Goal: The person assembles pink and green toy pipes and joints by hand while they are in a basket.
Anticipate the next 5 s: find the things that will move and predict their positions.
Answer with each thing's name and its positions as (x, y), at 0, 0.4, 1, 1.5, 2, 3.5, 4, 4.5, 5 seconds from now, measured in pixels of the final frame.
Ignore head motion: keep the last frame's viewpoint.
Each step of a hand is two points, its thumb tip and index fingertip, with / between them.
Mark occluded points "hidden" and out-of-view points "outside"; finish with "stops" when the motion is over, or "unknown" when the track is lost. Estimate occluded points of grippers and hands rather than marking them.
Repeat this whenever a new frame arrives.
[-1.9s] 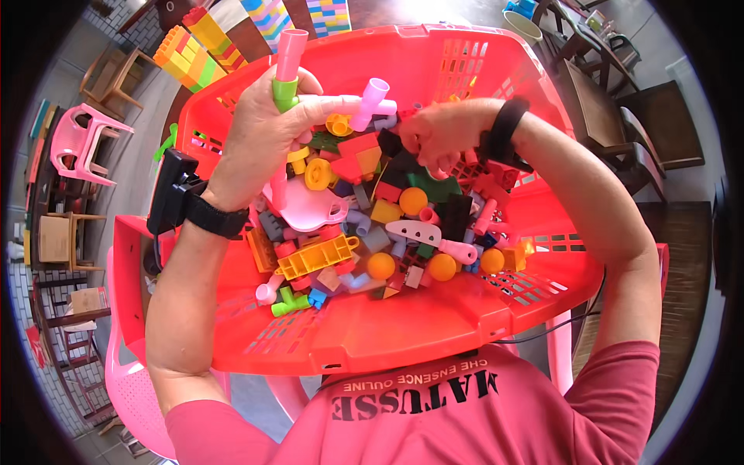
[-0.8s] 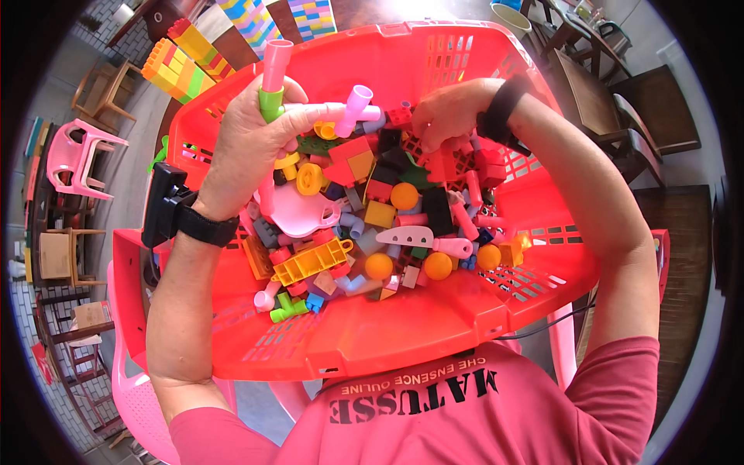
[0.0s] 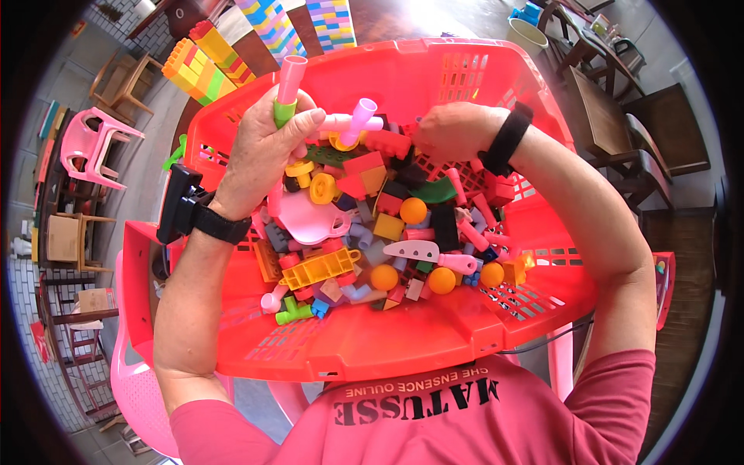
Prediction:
pink and green pipe assembly: (286, 115) (299, 121) (362, 195) stops
red building block: (389, 142) (385, 140) (375, 135) (189, 33) (170, 53) (178, 55) (170, 50) (174, 56) (166, 59)
left hand: (318, 111)/(315, 112) (323, 111)/(326, 119) (366, 163)/(361, 113) (188, 52)/(175, 33) (176, 59)/(164, 66) (181, 63)/(162, 48) (187, 58)/(170, 33) (186, 63)/(173, 48) (353, 211)/(365, 174)
right hand: (440, 161)/(439, 152) (391, 154)/(389, 126) (395, 130)/(384, 126) (395, 178)/(361, 135) (398, 206)/(366, 182) (386, 193)/(362, 169) (400, 118)/(386, 97) (400, 124)/(388, 106) (406, 95)/(395, 86)

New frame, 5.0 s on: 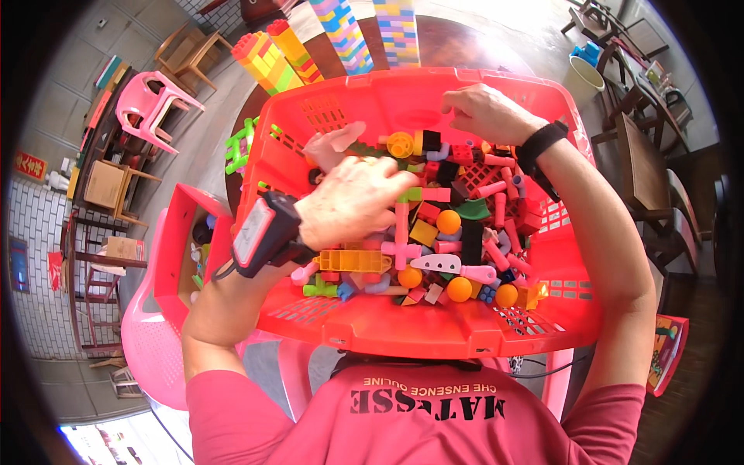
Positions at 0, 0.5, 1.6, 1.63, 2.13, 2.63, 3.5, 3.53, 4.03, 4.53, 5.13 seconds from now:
pink and green pipe assembly: (406, 198) (385, 155) (371, 121) (369, 118) (359, 108) (333, 103) (337, 105) (337, 105) (335, 103) (337, 103) (352, 131)
toy knife with pink handle: (451, 266) (451, 266) (451, 266) (451, 266) (451, 266) (451, 266) (451, 266) (451, 266) (458, 249) (431, 231) (468, 227)
left hand: (393, 212)/(409, 182) (376, 168)/(383, 149) (375, 124)/(369, 128) (374, 123)/(370, 127) (361, 102)/(368, 113) (360, 112)/(360, 109) (359, 116)/(360, 110) (359, 116)/(360, 110) (359, 114)/(358, 106) (359, 115)/(360, 109) (356, 103)/(374, 120)
right hand: (455, 119)/(448, 109) (456, 154)/(439, 146) (497, 199)/(489, 193) (498, 199)/(490, 192) (487, 188)/(487, 186) (478, 183)/(470, 170) (478, 229)/(469, 225) (479, 227)/(470, 222) (474, 244)/(460, 237) (463, 260)/(454, 258) (448, 136)/(442, 125)

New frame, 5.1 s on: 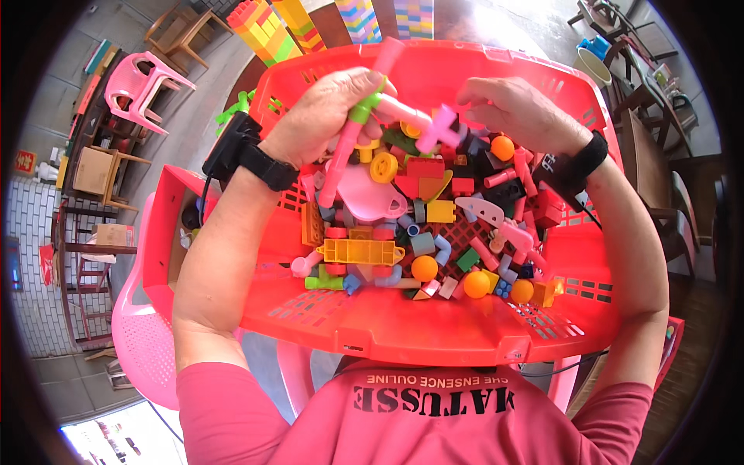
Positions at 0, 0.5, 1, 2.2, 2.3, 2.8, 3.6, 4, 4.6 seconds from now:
pink and green pipe assembly: (366, 106) (409, 76) (455, 11) (358, 52) (355, 50) (338, 46) (346, 49) (354, 57) (347, 56)
pink pipe piece: hidden hidden hidden hidden hidden hidden (453, 113) (469, 110) (446, 107)
left hand: (374, 74)/(391, 95) (409, 107)/(418, 106) (434, 140)/(451, 112) (369, 56)/(396, 71) (362, 53)/(392, 72) (344, 47)/(381, 63) (390, 68)/(385, 71) (397, 84)/(387, 91) (391, 78)/(387, 82)
right hand: (474, 118)/(466, 105) (452, 127)/(456, 119) (469, 56)/(465, 66) (496, 130)/(489, 116) (507, 140)/(499, 126) (509, 137)/(506, 131) (469, 134)/(462, 117) (470, 109)/(454, 85) (452, 114)/(463, 94)

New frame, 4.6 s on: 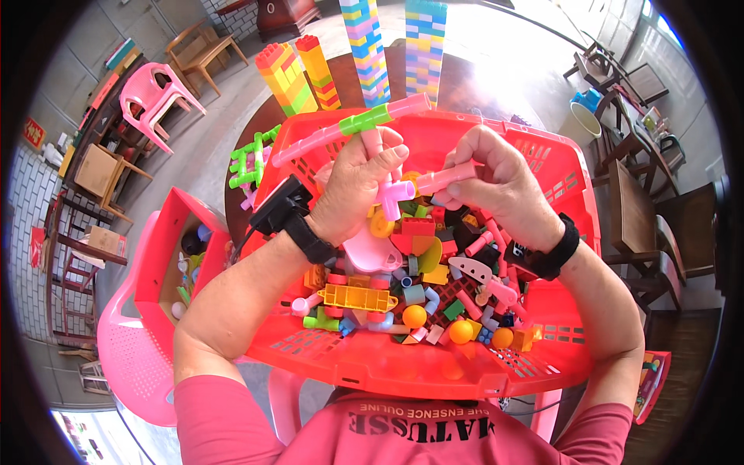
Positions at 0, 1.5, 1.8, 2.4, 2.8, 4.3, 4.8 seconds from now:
pink and green pipe assembly: (365, 122) (373, 120) (373, 120) (339, 106) (343, 106) (379, 129) (379, 133)
left hand: (401, 147)/(397, 149) (409, 155)/(404, 143) (407, 152)/(403, 142) (369, 118)/(372, 125) (363, 109)/(386, 113) (431, 185)/(415, 153) (427, 182)/(419, 157)
right hand: (450, 184)/(460, 167) (468, 202)/(476, 193) (467, 215)/(463, 200) (483, 236)/(476, 229) (502, 242)/(501, 231) (438, 225)/(445, 208) (431, 234)/(433, 203)

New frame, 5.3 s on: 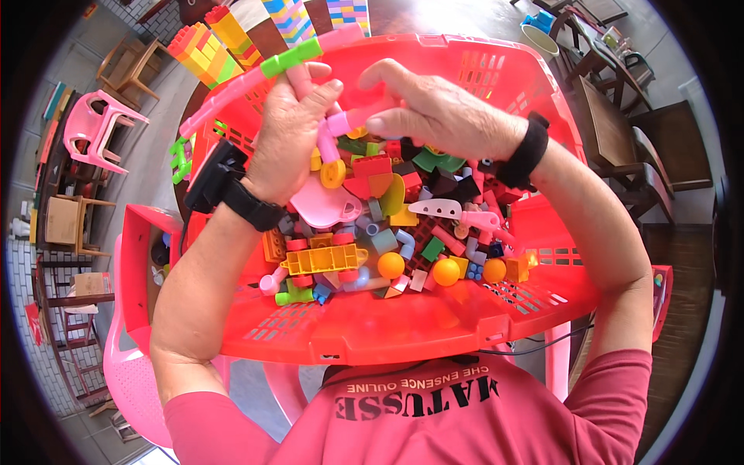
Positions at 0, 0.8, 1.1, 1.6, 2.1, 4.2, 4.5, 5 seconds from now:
pink and green pipe assembly: (292, 60) (282, 55) (298, 62) (344, 85) (359, 99) (432, 9) (421, 14) (436, 26)
pink pipe piece: (370, 114) (375, 90) (392, 96) (389, 149) (408, 206) (490, 130) (492, 122) (474, 140)
pink pipe piece: hidden hidden hidden (424, 99) (382, 129) (328, 88) (335, 98) (330, 108)
left hand: (336, 80)/(332, 72) (305, 65)/(332, 61) (324, 72)/(340, 66) (356, 109)/(345, 105) (403, 157)/(393, 125) (337, 91)/(333, 65) (354, 101)/(343, 83) (343, 94)/(337, 92)
right hand: (373, 120)/(376, 90) (482, 188)/(472, 173) (434, 123)/(422, 106) (426, 97)/(410, 83) (385, 144)/(381, 115) (448, 25)/(405, 31) (435, 34)/(399, 39) (408, 93)/(417, 87)

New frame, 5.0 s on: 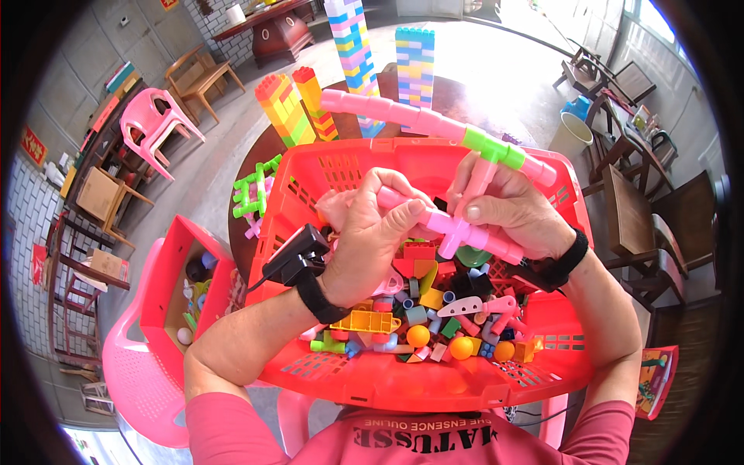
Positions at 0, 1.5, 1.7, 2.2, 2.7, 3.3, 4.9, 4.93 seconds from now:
pink and green pipe assembly: (492, 155) (456, 176) (439, 190) (427, 185) (409, 179) (405, 174) (360, 166) (361, 166)
pink pipe piece: (503, 249) (503, 246) (488, 261) (482, 239) (459, 225) (455, 221) (381, 255) (380, 255)
pink pipe piece: (402, 205) (418, 244) (405, 256) (403, 261) (388, 255) (387, 253) (276, 201) (276, 201)
left hand: (415, 197)/(409, 192) (429, 208)/(427, 206) (438, 212)/(450, 209) (435, 216)/(449, 197) (411, 195)/(425, 198) (412, 191)/(416, 154) (324, 137)/(356, 113) (325, 137)/(357, 113)
right hand: (463, 207)/(470, 202) (447, 227)/(452, 223) (434, 244)/(437, 239) (449, 218)/(444, 216) (456, 224)/(454, 214) (464, 241)/(457, 231) (426, 238)/(427, 224) (427, 234)/(430, 220)

